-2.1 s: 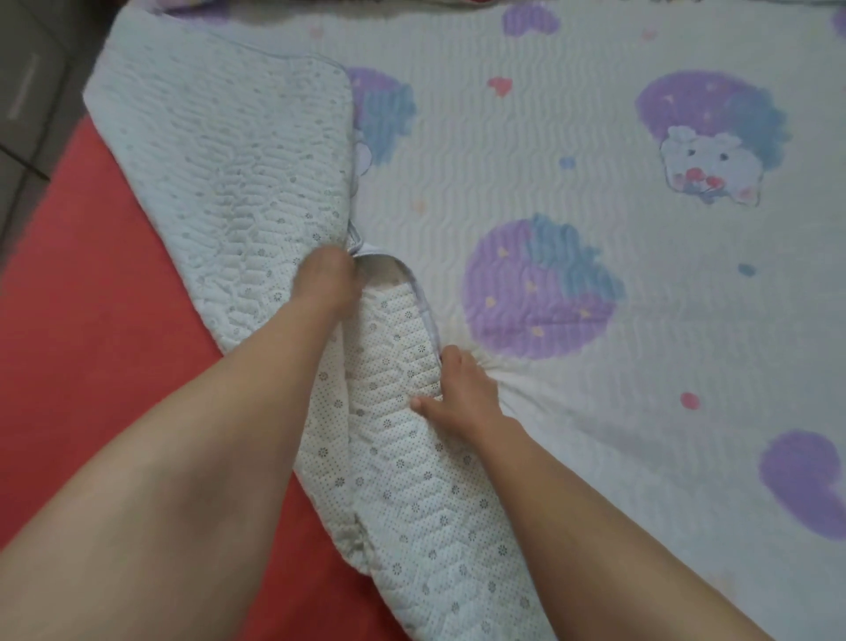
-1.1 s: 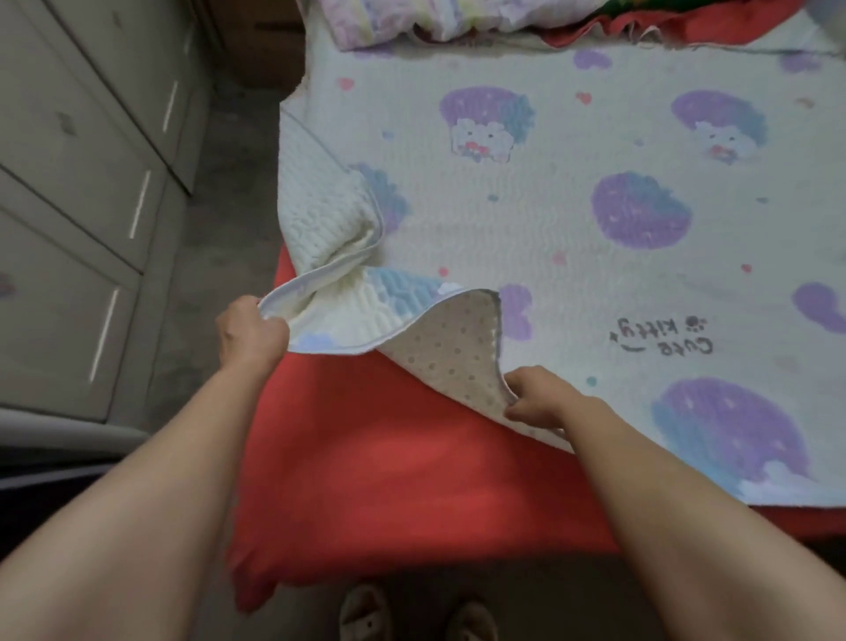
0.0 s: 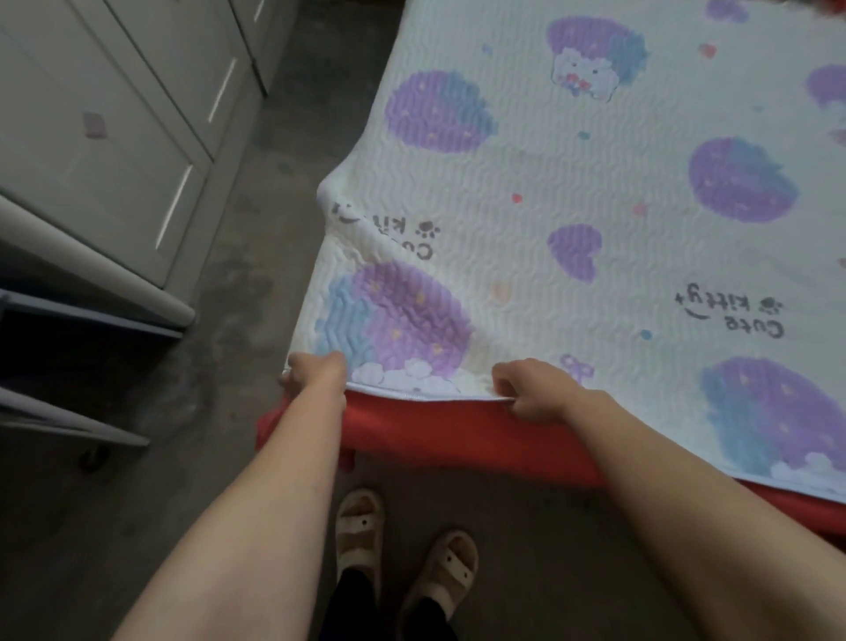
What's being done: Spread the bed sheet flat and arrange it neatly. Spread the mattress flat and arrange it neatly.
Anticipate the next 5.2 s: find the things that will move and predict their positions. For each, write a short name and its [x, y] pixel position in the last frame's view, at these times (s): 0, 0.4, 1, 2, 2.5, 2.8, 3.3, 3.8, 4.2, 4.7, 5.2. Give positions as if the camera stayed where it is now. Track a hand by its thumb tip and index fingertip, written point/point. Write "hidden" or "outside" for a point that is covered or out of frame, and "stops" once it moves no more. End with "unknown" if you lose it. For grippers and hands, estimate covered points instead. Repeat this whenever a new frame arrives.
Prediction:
white quilted bed sheet with purple strawberry print: [608, 211] [606, 235] [646, 285] [688, 222] stops
left hand: [340, 359]/[310, 365] [344, 369]/[315, 345] [327, 407]/[304, 380] [375, 382]/[385, 358] [265, 142]/[306, 141] outside outside outside outside outside outside
right hand: [518, 401]/[513, 394] [542, 416]/[532, 408] [540, 445]/[528, 426] [553, 376]/[522, 362] [422, 145]/[394, 143] outside outside outside outside outside outside

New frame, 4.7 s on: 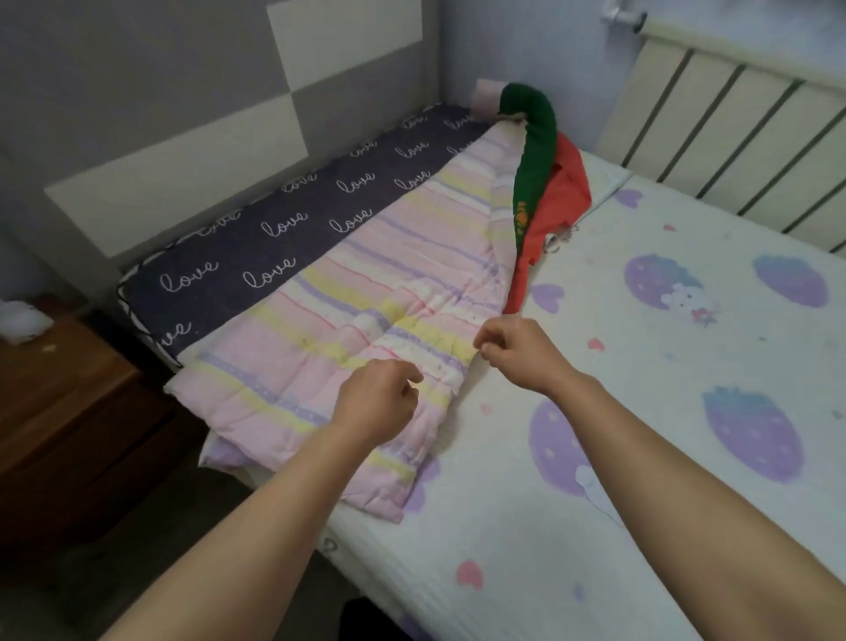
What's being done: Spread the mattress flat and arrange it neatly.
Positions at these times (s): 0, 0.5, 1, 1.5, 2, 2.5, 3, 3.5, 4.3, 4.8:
green floral mattress pad with pink striped underside: [383, 304] [365, 334] [367, 336] [361, 320] [350, 343] [337, 345] [352, 320] [368, 310] [310, 269] [273, 268]
left hand: [406, 382]/[421, 370] [448, 403]/[431, 373] [403, 373]/[408, 356] [296, 337]/[294, 307] [317, 346]/[311, 331] [274, 379]/[255, 384] [352, 396]/[334, 341] [321, 361]/[324, 343] [227, 264]/[244, 257] [155, 236]/[169, 235]
right hand: [491, 348]/[478, 349] [465, 327]/[475, 319] [455, 308]/[463, 283] [352, 267]/[360, 246] [342, 309]/[344, 293] [343, 313]/[345, 295] [374, 299]/[384, 285] [403, 286]/[424, 272] [325, 199]/[361, 199] [247, 184]/[283, 175]

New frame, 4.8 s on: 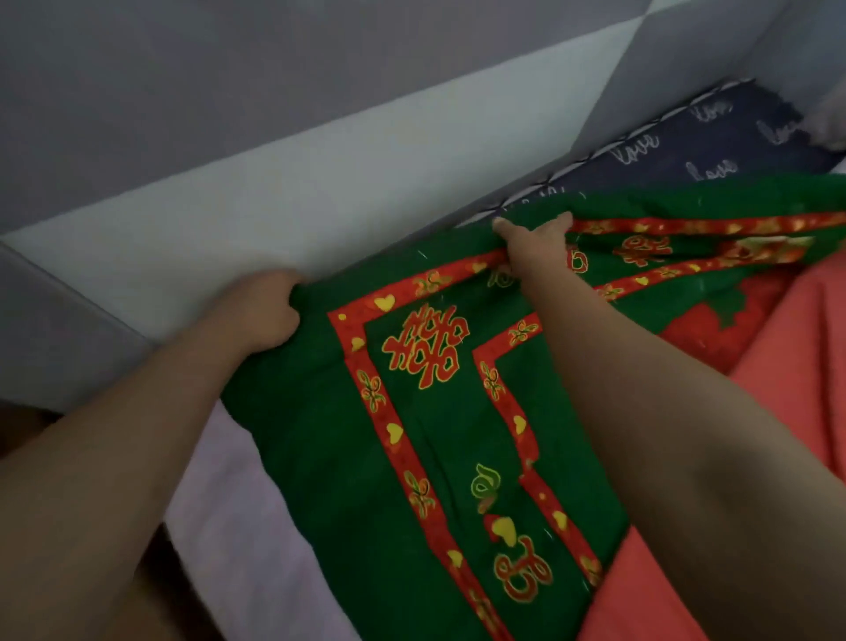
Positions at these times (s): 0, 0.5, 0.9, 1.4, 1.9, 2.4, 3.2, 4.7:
green floral mattress pad with pink striped underside: [476, 397] [477, 399] [492, 401] [483, 395] [486, 395] [482, 401] [502, 382] [502, 382]
left hand: [280, 315]/[303, 302] [309, 351]/[297, 324] [317, 398]/[323, 384] [279, 355]/[232, 337] [271, 355]/[264, 313] [319, 363]/[313, 315] [437, 410]/[448, 366] [518, 273]/[516, 235]
right hand: [491, 223]/[562, 214] [484, 266]/[498, 199] [486, 283]/[481, 257] [425, 244]/[431, 228] [421, 233]/[447, 223] [407, 246]/[455, 223] [531, 315]/[555, 279] [532, 249]/[559, 221]

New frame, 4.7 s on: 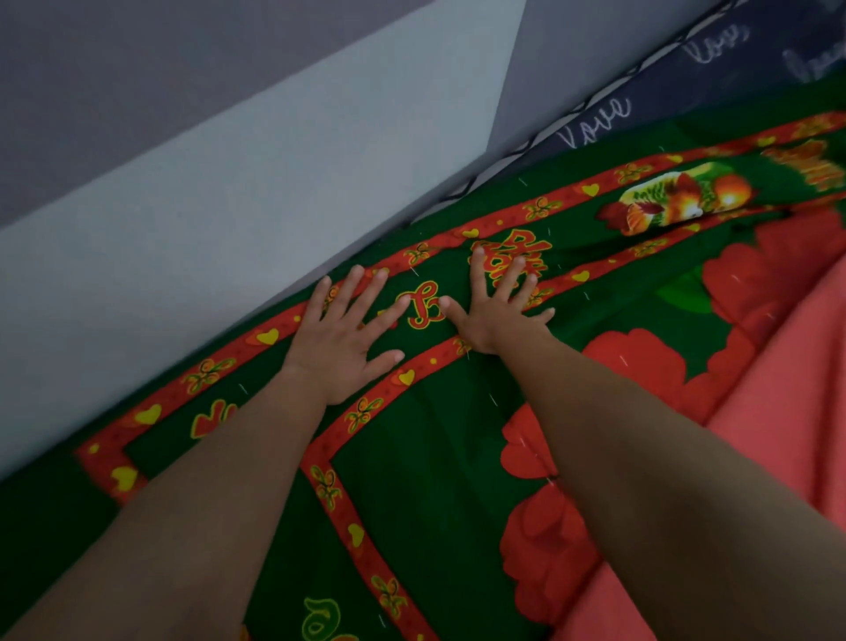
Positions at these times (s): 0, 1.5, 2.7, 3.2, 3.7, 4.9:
green floral mattress pad with pink striped underside: [463, 397] [463, 397] [556, 315] [586, 332] [567, 336] [580, 317]
left hand: [403, 348]/[405, 289] [400, 362]/[412, 291] [542, 230]/[528, 157] [652, 327]/[621, 316] [669, 257]/[623, 244] [724, 235]/[728, 221]
right hand: [437, 297]/[478, 251] [497, 302]/[482, 250] [697, 157]/[728, 113] [784, 136]/[788, 150] [790, 175]/[790, 199] [800, 216]/[819, 103]

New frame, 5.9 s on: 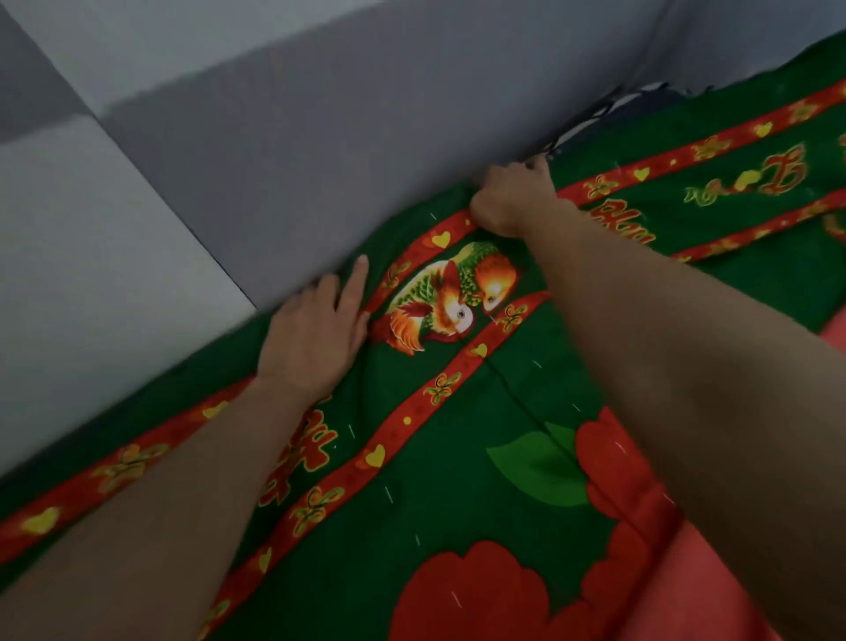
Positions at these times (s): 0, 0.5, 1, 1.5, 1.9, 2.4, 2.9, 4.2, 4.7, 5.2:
green floral mattress pad with pink striped underside: [476, 397] [484, 406] [496, 470] [467, 463] [482, 463] [476, 478] [461, 450] [442, 435] [424, 455] [567, 361]
left hand: [361, 310]/[349, 258] [342, 315]/[347, 278] [447, 475]/[461, 441] [355, 354]/[316, 341] [444, 504]/[398, 376] [393, 443]/[383, 440] [498, 321]/[467, 343] [274, 382]/[247, 318] [255, 377]/[290, 335] [388, 365]/[397, 306]
right hand: [484, 193]/[486, 186] [510, 229]/[482, 210] [532, 312]/[503, 261] [554, 224]/[557, 217] [485, 341]/[488, 276] [558, 382]/[573, 269] [544, 344]/[624, 322] [387, 285]/[418, 243] [381, 264]/[421, 232] [456, 231]/[475, 172]

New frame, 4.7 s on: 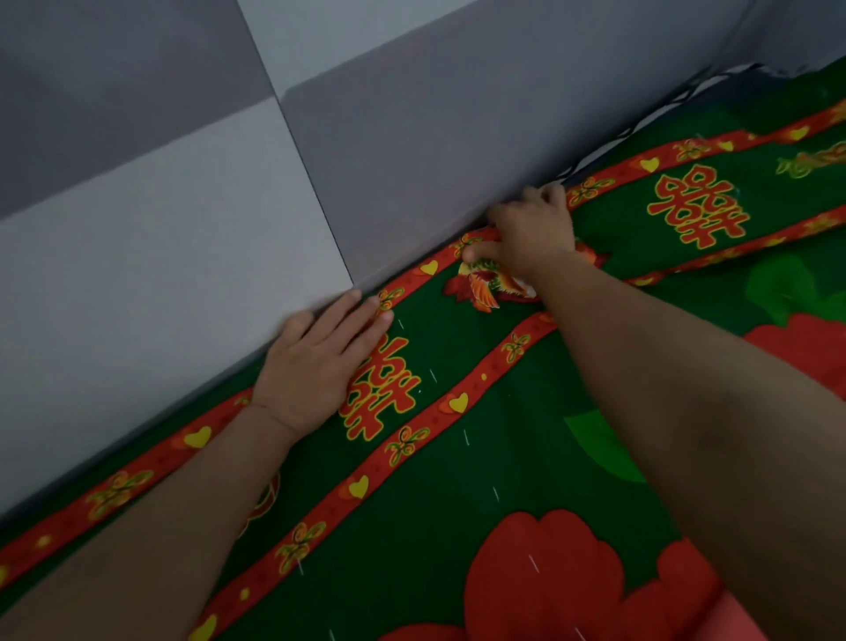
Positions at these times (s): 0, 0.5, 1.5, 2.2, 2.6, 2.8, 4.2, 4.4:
green floral mattress pad with pink striped underside: [489, 436] [642, 350] [642, 350] [642, 350] [642, 350] [642, 350] [783, 298] [795, 315]
left hand: [347, 347]/[378, 310] [476, 340]/[482, 285] [565, 243]/[554, 198] [559, 246]/[543, 206] [558, 250]/[552, 201] [560, 249]/[552, 202] outside/[814, 302] outside/[836, 213]
right hand: [461, 248]/[498, 218] [541, 215]/[561, 156] [650, 199]/[663, 163] [651, 206]/[658, 171] [651, 207]/[656, 175] [651, 209]/[656, 176] outside outside

